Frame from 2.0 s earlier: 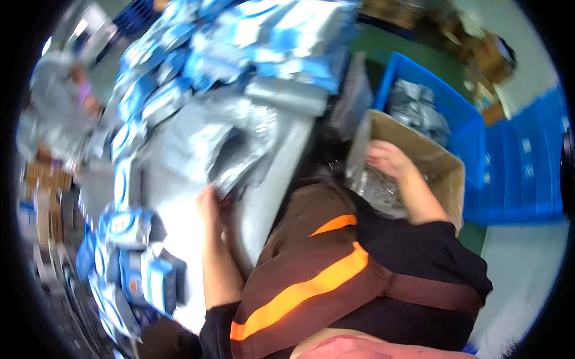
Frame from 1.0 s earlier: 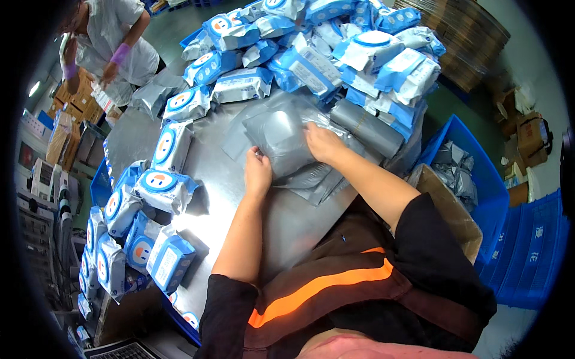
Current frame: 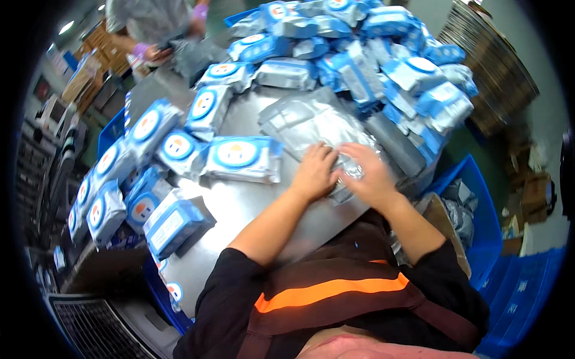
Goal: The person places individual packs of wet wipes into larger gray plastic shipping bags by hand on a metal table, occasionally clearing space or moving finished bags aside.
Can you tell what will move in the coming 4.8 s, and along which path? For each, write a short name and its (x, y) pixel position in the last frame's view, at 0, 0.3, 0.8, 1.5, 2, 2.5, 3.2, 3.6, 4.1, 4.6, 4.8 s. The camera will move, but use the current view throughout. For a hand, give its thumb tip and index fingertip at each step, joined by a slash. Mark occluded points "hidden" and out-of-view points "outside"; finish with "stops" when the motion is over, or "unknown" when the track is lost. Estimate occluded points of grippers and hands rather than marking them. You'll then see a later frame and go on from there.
blue and white wet wipes pack: (243, 159) (239, 158) (367, 141) (367, 165) (349, 148) hidden hidden hidden hidden hidden hidden
gray plastic shipping bag: (314, 130) (314, 130) (315, 132) (316, 123) (329, 116) (322, 131) (325, 134) (328, 135) (327, 132) (331, 139) (330, 139)
left hand: (338, 170)/(335, 149) (338, 177)/(338, 160) (330, 162)/(328, 161) (338, 153)/(334, 140) (329, 164)/(319, 129) (331, 188)/(321, 155) (316, 167)/(316, 181) (324, 177)/(318, 188) (328, 184)/(319, 192) (315, 183)/(312, 187) (312, 183)/(322, 166)
right hand: (340, 174)/(342, 149) (250, 174)/(237, 134) (366, 147)/(381, 114) (355, 166)/(367, 140) (360, 152)/(350, 112) (352, 149)/(349, 123) (344, 187)/(342, 170) (368, 180)/(368, 179) (335, 185)/(335, 180) (430, 245)/(429, 243) (437, 212)/(441, 202)

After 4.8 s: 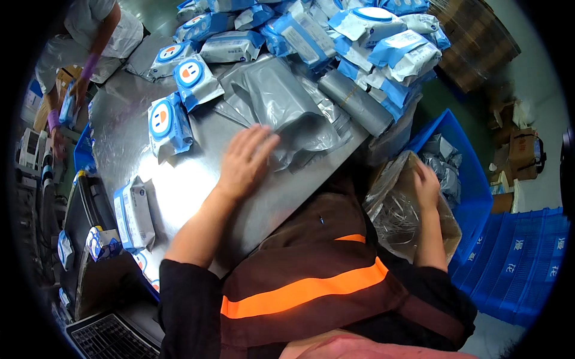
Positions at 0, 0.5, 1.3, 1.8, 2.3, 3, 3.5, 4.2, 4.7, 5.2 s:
gray plastic shipping bag: (280, 106) (278, 96) (289, 104) (458, 161) hidden hidden hidden hidden hidden hidden
blue and white wet wipes pack: (197, 83) (197, 83) (197, 83) (197, 83) (197, 76) (334, 126) (321, 130) (312, 126) hidden hidden
gray plastic shipping bag: hidden hidden hidden (292, 99) (292, 99) (262, 95) (269, 91) (268, 97) (253, 97) (265, 108)
left hand: (265, 156)/(272, 136) (264, 140)/(270, 130) (275, 113)/(268, 113) (288, 124)/(273, 102) (298, 131)/(292, 106) (293, 123)/(287, 122) (294, 112)/(293, 107) (293, 150)/(298, 156) (289, 159)/(296, 167) (262, 144)/(268, 158)
right hand: (415, 174)/(417, 162) (323, 119)/(322, 113) (312, 94)/(295, 100) (469, 170)/(477, 171) (193, 105)/(206, 65) (353, 145)/(350, 108) (320, 148)/(319, 112) (307, 135)/(326, 97) (288, 106)/(285, 74) (318, 129)/(325, 121)

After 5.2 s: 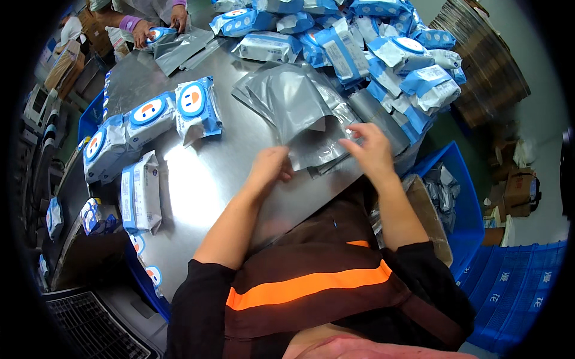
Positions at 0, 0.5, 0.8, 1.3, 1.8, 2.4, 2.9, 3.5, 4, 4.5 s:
gray plastic shipping bag: (295, 112) (295, 114) (296, 116) (293, 105) (284, 109) (456, 189) hidden hidden hidden hidden
blue and white wet wipes pack: (198, 109) (198, 109) (198, 109) (198, 109) (198, 109) (227, 96) (344, 138) (375, 153) (350, 158) (340, 139)
left hand: (286, 146)/(289, 160) (279, 147)/(282, 163) (263, 148)/(260, 126) (267, 125)/(270, 111) (265, 129)/(267, 117) (213, 106)/(200, 98) (305, 90)/(300, 71) (320, 153)/(317, 142) (328, 127)/(328, 120) (310, 144)/(308, 112)
right hand: (343, 141)/(350, 134) (390, 195)/(388, 199) (413, 219)/(419, 211) (325, 119)/(325, 122) (307, 100)/(302, 99) (466, 196)/(471, 198) (350, 160)/(359, 110) (380, 168)/(387, 134) (341, 172)/(355, 139) (327, 132)/(350, 109)

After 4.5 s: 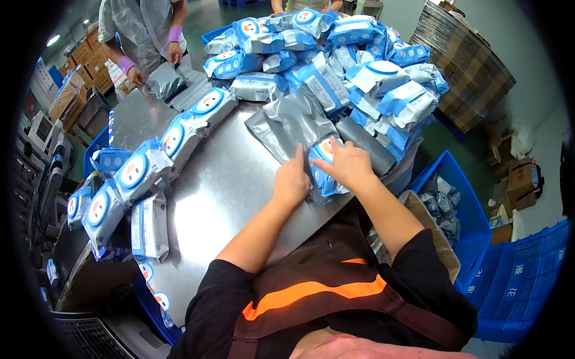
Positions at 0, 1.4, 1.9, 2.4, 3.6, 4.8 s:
gray plastic shipping bag: (292, 132) (284, 136) (288, 145) (287, 135) hidden hidden
bunch of wet wipes packs: hidden (176, 142) (176, 142) (176, 142) (174, 143) outside
left hand: (303, 175)/(297, 146) (281, 172)/(267, 157) (278, 176)/(271, 160) (275, 174)/(282, 157) (153, 184)/(128, 161) outside
right hand: (315, 162)/(335, 138) (292, 186)/(294, 179) (419, 256)/(423, 252) (328, 157)/(324, 155) (451, 184)/(466, 178) outside

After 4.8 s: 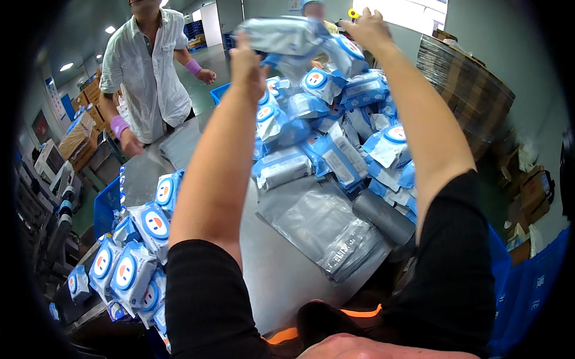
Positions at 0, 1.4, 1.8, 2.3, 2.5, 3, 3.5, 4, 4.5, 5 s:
bunch of wet wipes packs: (144, 251) (307, 77) hidden hidden hidden hidden hidden hidden hidden hidden
blue and white wet wipes pack: hidden (231, 294) (231, 294) (236, 233) (313, 89) (327, 98) hidden hidden hidden hidden
blue and white wet wipes pack: (78, 283) (78, 283) (78, 283) (144, 251) (172, 244) (256, 307) (405, 231) (384, 238) (369, 287) (366, 297)
gray plastic shipping bag: (319, 224) (319, 224) (319, 224) (319, 224) (319, 224) (319, 224) (319, 226) (328, 250) (328, 240) (336, 230)
stack of flat gray plastic bags: (323, 232) (323, 232) (323, 232) (323, 232) (323, 232) (323, 232) (327, 234) (334, 261) (338, 269) (338, 269)
left hand: (250, 34)/(258, 40) (272, 86)/(275, 89) (221, 251)/(214, 233) (162, 266)/(140, 240) (186, 258)/(167, 232) (275, 280)/(268, 236) (353, 242)/(339, 215) (359, 277)/(356, 247) (334, 261)/(334, 257) (328, 268)/(319, 245)
right hand: (334, 29)/(358, 16) (352, 96)/(346, 63) (278, 255)/(262, 220) (251, 231)/(241, 207) (314, 106)/(322, 79) (296, 288)/(282, 244) (430, 238)/(418, 223) (409, 242)/(401, 225) (386, 299)/(382, 275) (352, 296)/(366, 261)

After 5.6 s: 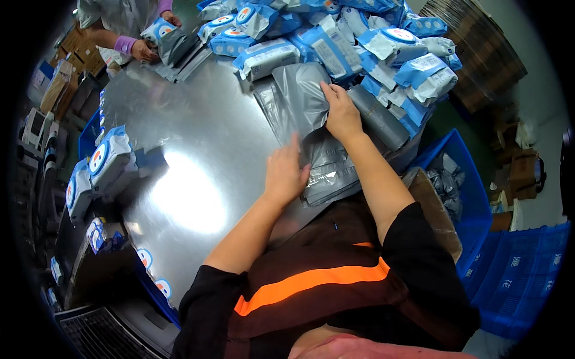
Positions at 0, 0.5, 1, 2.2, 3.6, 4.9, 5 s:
gray plastic shipping bag: (303, 101) (305, 108) (306, 119) (302, 107) hidden hidden hidden
blue and white wet wipes pack: (112, 157) (112, 157) (112, 157) (112, 157) (336, 131) (362, 143) (363, 151)
gray plastic shipping bag: hidden hidden hidden hidden (301, 112) (311, 98) (312, 103)
left hand: (308, 167)/(292, 130) (287, 137)/(276, 118) (273, 152)/(271, 136) (279, 121)/(277, 117) (302, 147)/(316, 115) (314, 151)/(303, 118) (312, 159)/(300, 127)
right hand: (320, 116)/(323, 84) (320, 143)/(322, 131) (411, 218)/(410, 219) (321, 108)/(324, 108) (335, 161)/(342, 108) (347, 145)/(369, 115) (348, 144)/(367, 118)

